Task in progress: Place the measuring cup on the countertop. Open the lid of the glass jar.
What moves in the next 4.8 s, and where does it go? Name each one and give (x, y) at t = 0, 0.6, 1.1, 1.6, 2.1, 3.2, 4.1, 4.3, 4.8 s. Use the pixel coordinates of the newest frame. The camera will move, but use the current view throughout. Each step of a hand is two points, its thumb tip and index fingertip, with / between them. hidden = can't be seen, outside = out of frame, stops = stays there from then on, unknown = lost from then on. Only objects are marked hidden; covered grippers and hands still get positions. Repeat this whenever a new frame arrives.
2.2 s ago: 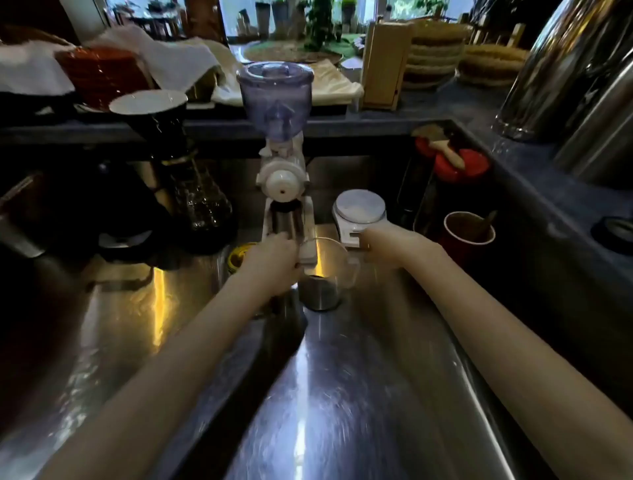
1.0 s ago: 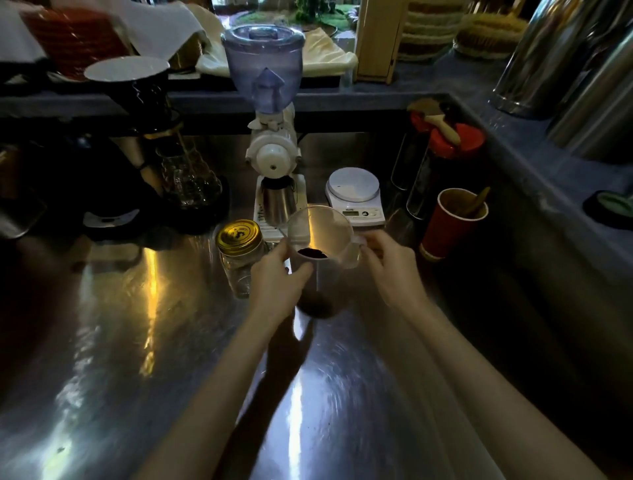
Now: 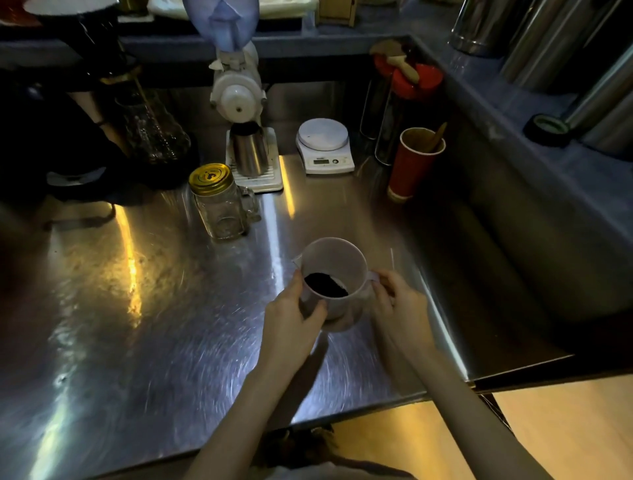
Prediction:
glass jar with handle: (221, 209) (221, 209) (221, 209) (221, 209) (219, 216) (237, 294) (233, 279) stops
gold metal jar lid: (210, 178) (210, 178) (210, 178) (213, 181) (210, 183) (227, 263) (249, 223) (250, 237) (266, 251)
left hand: (324, 297)/(308, 253) (288, 274)/(288, 255) (217, 204)/(194, 159) (224, 218)/(204, 191) (220, 228)/(204, 197) (254, 309)/(212, 252) (262, 296)/(219, 259) (262, 299)/(222, 263) (268, 294)/(209, 258)
right hand: (374, 282)/(370, 273) (384, 254)/(374, 251) (287, 176)/(283, 168) (250, 192)/(250, 189) (251, 201)/(251, 196) (275, 248)/(267, 245) (248, 246)/(243, 216) (260, 257)/(248, 226) (243, 239)/(235, 225)

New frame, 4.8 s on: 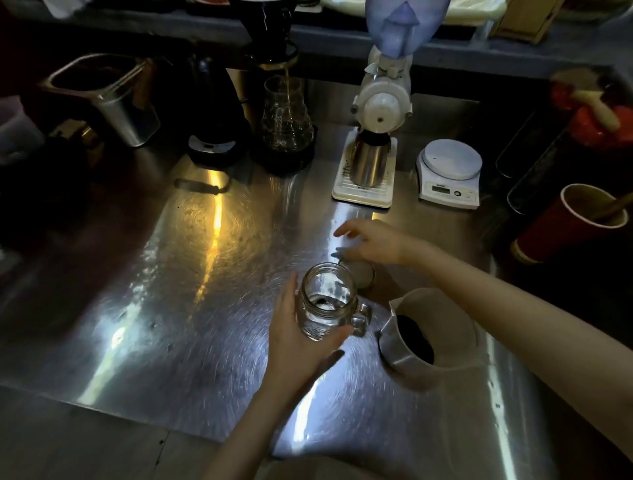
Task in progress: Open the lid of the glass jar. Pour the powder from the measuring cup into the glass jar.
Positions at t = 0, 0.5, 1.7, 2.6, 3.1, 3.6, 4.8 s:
clear plastic measuring cup: (427, 334) (427, 334) (423, 332) (463, 236) (440, 245) (447, 254) (465, 251)
glass jar with handle: (327, 302) (327, 305) (334, 311) (369, 307) (382, 321) (394, 319) (401, 318)
left hand: (356, 331)/(307, 269) (334, 328)/(293, 286) (305, 310)/(323, 334) (340, 261)/(336, 300) (357, 271)/(361, 321) (368, 270)/(368, 321) (373, 271)/(373, 322)
right hand: (341, 255)/(336, 236) (326, 237)/(322, 263) (485, 326)/(457, 329) (521, 173)/(529, 220) (462, 182)/(489, 218) (452, 189)/(486, 222) (454, 182)/(486, 222)

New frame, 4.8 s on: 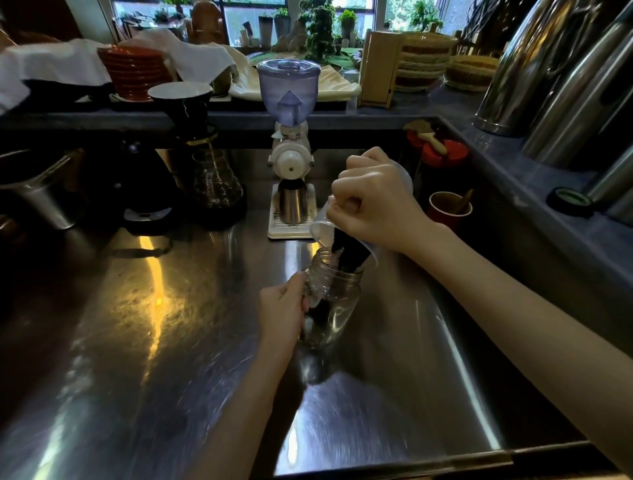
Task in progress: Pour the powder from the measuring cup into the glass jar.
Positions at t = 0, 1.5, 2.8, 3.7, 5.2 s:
clear plastic measuring cup: (354, 236) (347, 201) (342, 204) (337, 202) (349, 291)
glass jar with handle: (329, 299) (330, 291) (328, 292) (327, 296) (298, 326)
left hand: (303, 272)/(311, 308) (303, 264)/(314, 298) (299, 266)/(308, 301) (299, 264)/(309, 298) (268, 298)/(270, 333)
right hand: (334, 193)/(354, 210) (312, 192)/(344, 200) (300, 199)/(332, 212) (296, 214)/(324, 225) (377, 277)/(373, 282)

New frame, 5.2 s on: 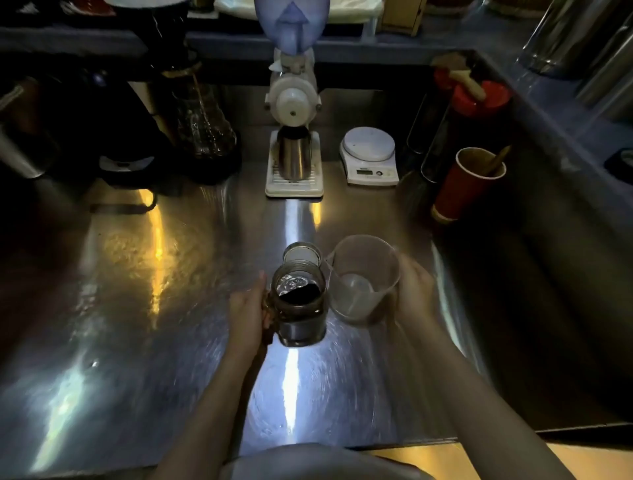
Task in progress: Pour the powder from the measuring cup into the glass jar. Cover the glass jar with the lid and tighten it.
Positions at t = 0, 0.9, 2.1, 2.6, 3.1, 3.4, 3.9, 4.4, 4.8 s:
glass jar with handle: (299, 304) (295, 292) (290, 302) (290, 307) (287, 309) stops
gold metal jar lid: (302, 254) (299, 256) (290, 280) stops
left hand: (264, 272)/(267, 311) (322, 323)/(291, 265) (316, 327)/(299, 279) (315, 329)/(296, 272) (310, 332)/(296, 273) (307, 327)/(295, 271) (311, 331)/(296, 273) stops
right hand: (390, 249)/(385, 256) (274, 247)/(286, 247) (287, 309)/(305, 274) (282, 309)/(304, 253) (278, 310)/(301, 263) (273, 308)/(317, 278) (284, 313)/(299, 264) (276, 310)/(307, 268) (265, 291)/(316, 260)

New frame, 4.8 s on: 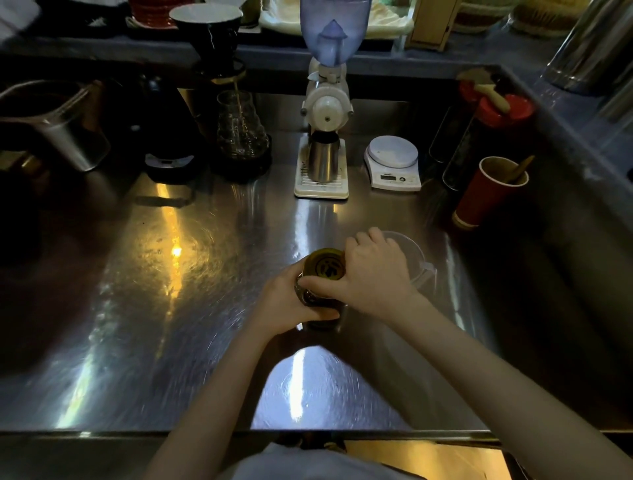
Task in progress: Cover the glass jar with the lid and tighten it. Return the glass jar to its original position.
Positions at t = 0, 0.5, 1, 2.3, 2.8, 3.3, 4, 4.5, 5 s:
clear plastic measuring cup: (410, 259) (410, 259) (410, 259) (410, 259) (410, 259) (410, 259) (434, 238) (403, 146) (388, 147)
glass jar with handle: (321, 297) (325, 302) (324, 298) (306, 195) stops
gold metal jar lid: (327, 268) (328, 272) (327, 269) (307, 170) (307, 165) stops
left hand: (339, 317)/(328, 266) (327, 313)/(304, 280) (331, 306)/(298, 269) (305, 196)/(288, 175) (304, 188)/(294, 172) (336, 218)/(330, 206) (367, 275)/(373, 266) (357, 200)/(355, 190) (353, 200)/(351, 200)
right hand: (302, 274)/(347, 251) (345, 272)/(337, 288) (329, 283)/(329, 263) (306, 174)/(310, 168) (318, 187)/(318, 187) (389, 210)/(379, 206) (412, 274)/(413, 269) (392, 213)/(400, 194) (385, 215)/(392, 195)

